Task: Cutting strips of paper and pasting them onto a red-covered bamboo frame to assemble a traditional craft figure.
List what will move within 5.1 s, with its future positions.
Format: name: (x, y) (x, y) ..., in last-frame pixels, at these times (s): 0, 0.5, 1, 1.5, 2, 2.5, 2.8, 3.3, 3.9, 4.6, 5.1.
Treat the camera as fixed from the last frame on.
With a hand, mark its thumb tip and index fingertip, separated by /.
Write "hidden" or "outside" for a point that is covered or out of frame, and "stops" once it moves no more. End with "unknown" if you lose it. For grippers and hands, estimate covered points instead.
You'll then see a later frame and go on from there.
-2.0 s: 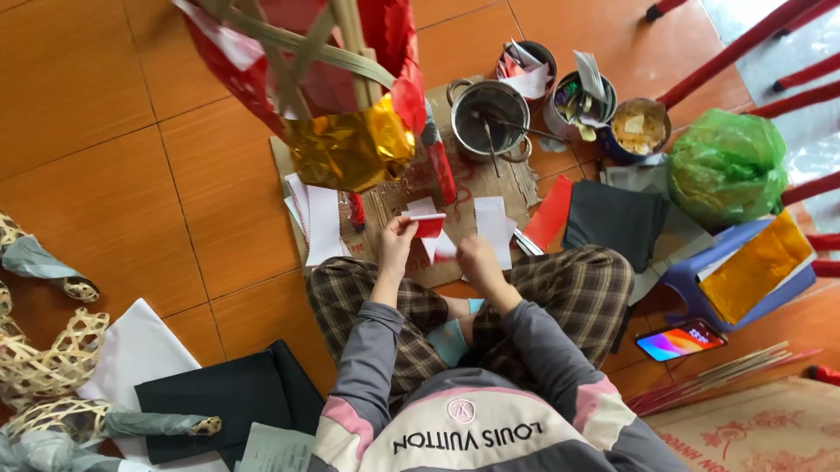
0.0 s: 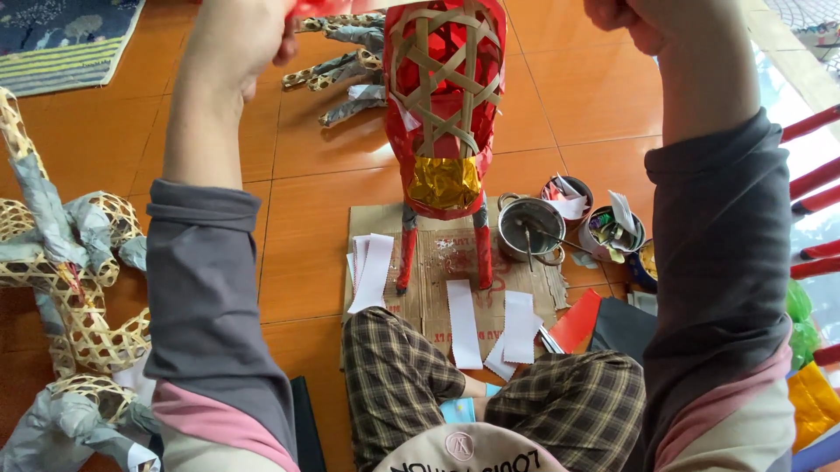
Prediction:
red paper strip with white back: (339, 7) (439, 20) (443, 25) (440, 32) (454, 37) hidden hidden hidden hidden hidden hidden
red paper strip with white back: (463, 324) (463, 324) (463, 324) (463, 324) (463, 324) (463, 324) (463, 324) (466, 335) (474, 350) (471, 333) (467, 352)
thin glue brush: (528, 243) (528, 243) (528, 243) (528, 243) (528, 243) (528, 243) (528, 243) (528, 243) (543, 250) (536, 257) (522, 361)
left hand: outside/(299, 23) (344, 58)/(367, 37) (379, 91)/(390, 47) (356, 96)/(353, 40) (399, 98)/(403, 56) (408, 116)/(396, 80) (394, 147)/(392, 111) (456, 354)/(444, 351) (469, 355)/(462, 350) (469, 323)/(456, 316) (464, 353)/(460, 348)

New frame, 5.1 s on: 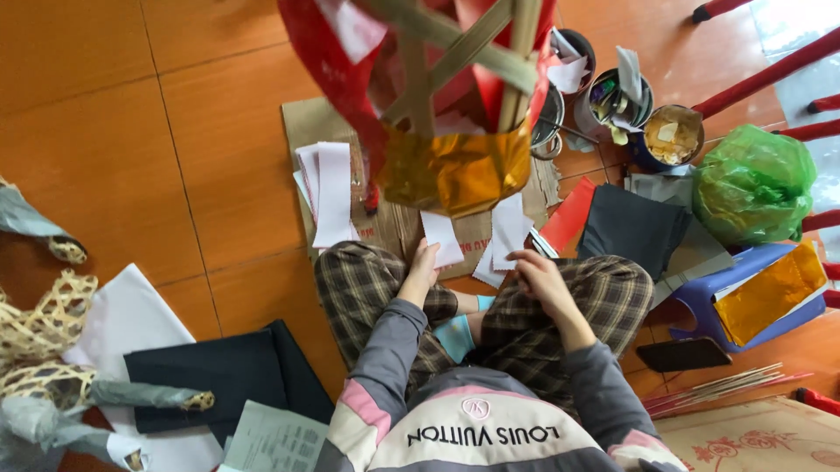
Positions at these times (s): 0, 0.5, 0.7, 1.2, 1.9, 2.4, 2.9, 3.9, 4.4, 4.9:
red paper strip with white back: (441, 237) (441, 227) (442, 232) (443, 236) (435, 225) (436, 220) (429, 212) (459, 179) (365, 144) hidden
thin glue brush: (507, 266) (433, 201) (441, 237) (464, 281) (431, 194) (447, 193) (420, 188) (476, 111) stops
left hand: (438, 240)/(433, 234) (443, 245)/(440, 246) (444, 249)/(441, 248) (444, 249)/(443, 250) (440, 243)/(434, 245) (430, 255)/(441, 242) (432, 254)/(441, 244) (447, 174)/(448, 166) (278, 174)/(267, 169) unknown
right hand: (520, 264)/(510, 256) (463, 238)/(454, 213) (482, 274)/(468, 256) (497, 315)/(491, 304) (453, 221)/(441, 205) (471, 221)/(456, 206) (441, 215)/(429, 202) (457, 163)/(459, 158) (621, 52)/(625, 64) outside

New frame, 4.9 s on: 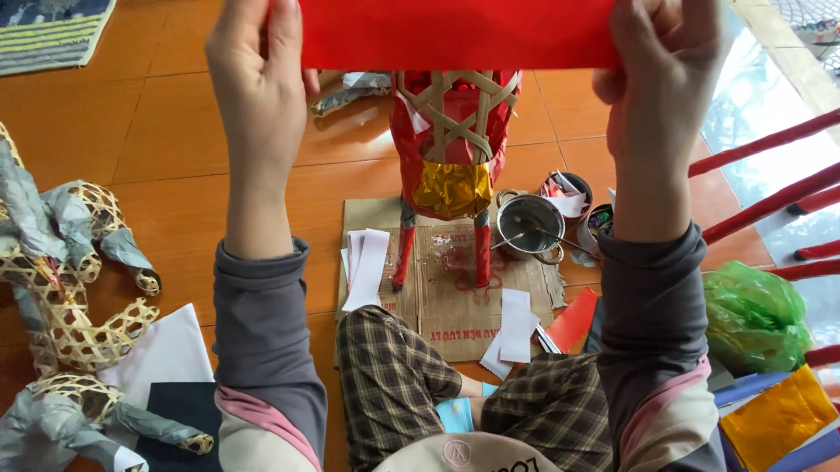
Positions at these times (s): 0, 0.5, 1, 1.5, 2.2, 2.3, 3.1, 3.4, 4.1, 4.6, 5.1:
red paper strip with white back: (459, 33) (451, 42) (452, 50) (453, 52) (449, 71) (450, 83) hidden hidden hidden hidden hidden
stack of white-backed paper strips: hidden hidden hidden hidden hidden hidden hidden (366, 288) (374, 300) (447, 371) (460, 381)
left hand: outside (293, 22)/(320, 12) (361, 68)/(367, 24) (386, 71)/(388, 32) (376, 108)/(391, 68) (378, 113)/(389, 77) (343, 297)/(339, 300) (348, 330)/(338, 325) (361, 321)/(354, 316) (425, 342)/(449, 345) (458, 340)/(474, 356)
right hand: (623, 4)/outside (594, 41)/(601, 38) (544, 61)/(547, 21) (521, 66)/(513, 30) (491, 121)/(482, 105) (492, 125)/(483, 109) (497, 338)/(496, 332) (489, 378)/(484, 370) (441, 360)/(435, 373) (471, 388)/(469, 390) (665, 389)/(662, 382)

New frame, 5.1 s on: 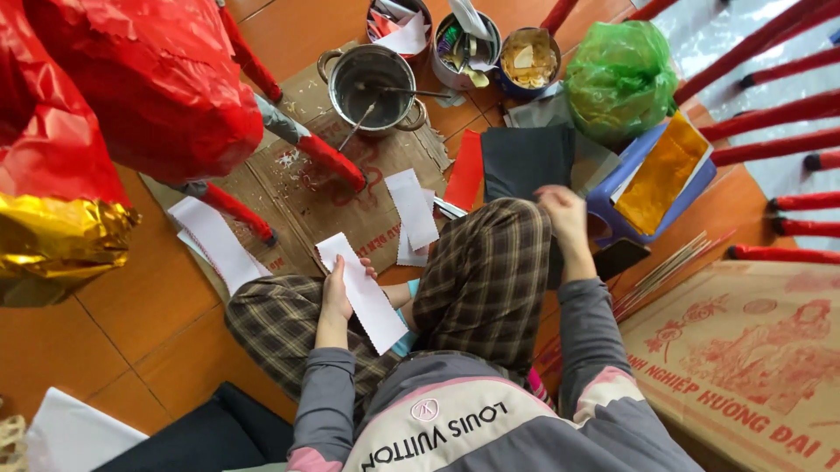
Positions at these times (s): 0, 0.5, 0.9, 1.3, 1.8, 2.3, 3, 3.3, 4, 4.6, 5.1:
stack of white-backed paper strips: (361, 291) (371, 294) (371, 294) (358, 300) (353, 312) (350, 318) (375, 305) (376, 265) (338, 301) stops
red-handled scissors: (449, 210) (449, 210) (449, 210) (454, 238) (467, 301) (441, 300) (437, 232) (431, 254) (423, 308) (426, 303) (430, 301)
left hand: (339, 254)/(363, 260) (344, 257)/(372, 263) (346, 256)/(374, 262) (333, 260)/(357, 257) (327, 271)/(369, 281) (360, 287)/(375, 309) (384, 281)/(406, 289) (340, 272)/(348, 270) (325, 265)/(345, 275) (328, 262)/(339, 268) (333, 263)/(343, 271)
right hand: (542, 200)/(538, 195) (530, 194)/(526, 188) (528, 222)/(523, 213) (558, 242)/(552, 210) (466, 321)/(442, 319) (454, 316)/(414, 310) (405, 270)/(407, 238) (405, 279)/(401, 253) (410, 344)/(404, 335) (428, 331)/(406, 325) (432, 323)/(410, 324)

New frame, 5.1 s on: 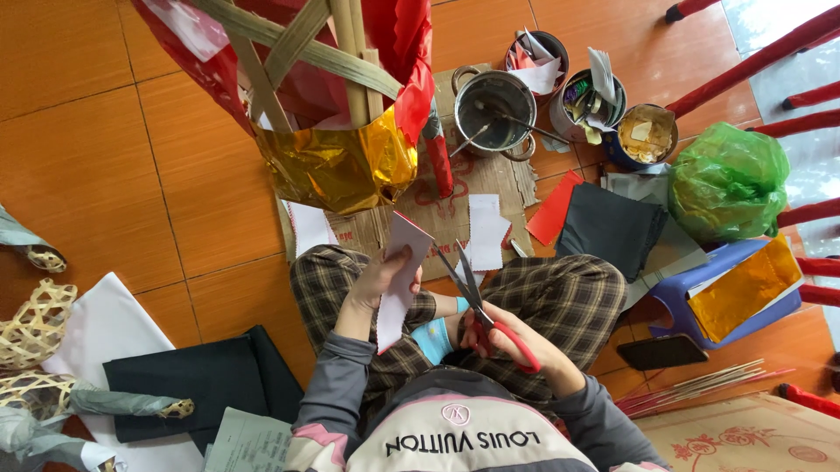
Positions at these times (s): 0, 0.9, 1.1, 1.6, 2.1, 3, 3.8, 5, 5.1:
thin glue brush: (470, 139) (470, 139) (470, 139) (470, 139) (485, 124) (484, 148) (422, 197) (468, 247) (455, 227)
stack of white-backed paper strips: (400, 281) (409, 269) (413, 271) (432, 273) (428, 228) (433, 218) (405, 220) (423, 223) (425, 225)
red-handled scissors: (482, 315) (521, 246) (528, 210) (535, 181) stops
left hand: (411, 248)/(416, 258) (406, 243)/(420, 253) (396, 240)/(411, 235) (440, 273)/(438, 277) (421, 244)/(418, 236) (412, 240)/(410, 234) (423, 245)/(415, 236) (426, 236)/(426, 237) (428, 246)/(428, 247)
right hand: (495, 335)/(466, 328) (519, 233)/(512, 252) (519, 209)/(521, 214) (437, 217)/(443, 219) (477, 135)/(468, 131) (497, 177)/(493, 174) (456, 225)/(442, 210) (502, 280)/(488, 261) (490, 266)/(475, 244)

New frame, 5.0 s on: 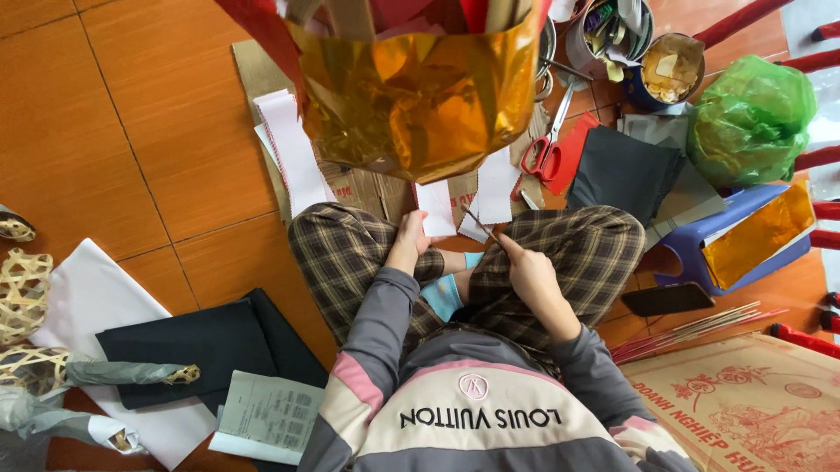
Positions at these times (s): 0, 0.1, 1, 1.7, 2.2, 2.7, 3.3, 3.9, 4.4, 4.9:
thin glue brush: (482, 227) (467, 206) (460, 183) (519, 103) (498, 129) hidden hidden hidden hidden hidden
stack of white-backed paper strips: (434, 207) (438, 210) (442, 212) (428, 311) stops
red paper strip with zigzag edges: hidden hidden hidden (439, 205) (422, 181) (430, 214) (556, 388) hidden hidden outside
left hand: (429, 208)/(427, 209) (431, 219)/(430, 219) (436, 236)/(442, 238) (431, 215)/(430, 217) (405, 179)/(411, 180) (409, 213)/(398, 201) unknown
right hand: (515, 258)/(500, 238) (502, 243)/(485, 220) (486, 216)/(467, 197) (530, 151)/(533, 139) (440, 220)/(434, 216) (480, 214)/(470, 221) outside/(830, 143) (633, 144)/(676, 65) unknown

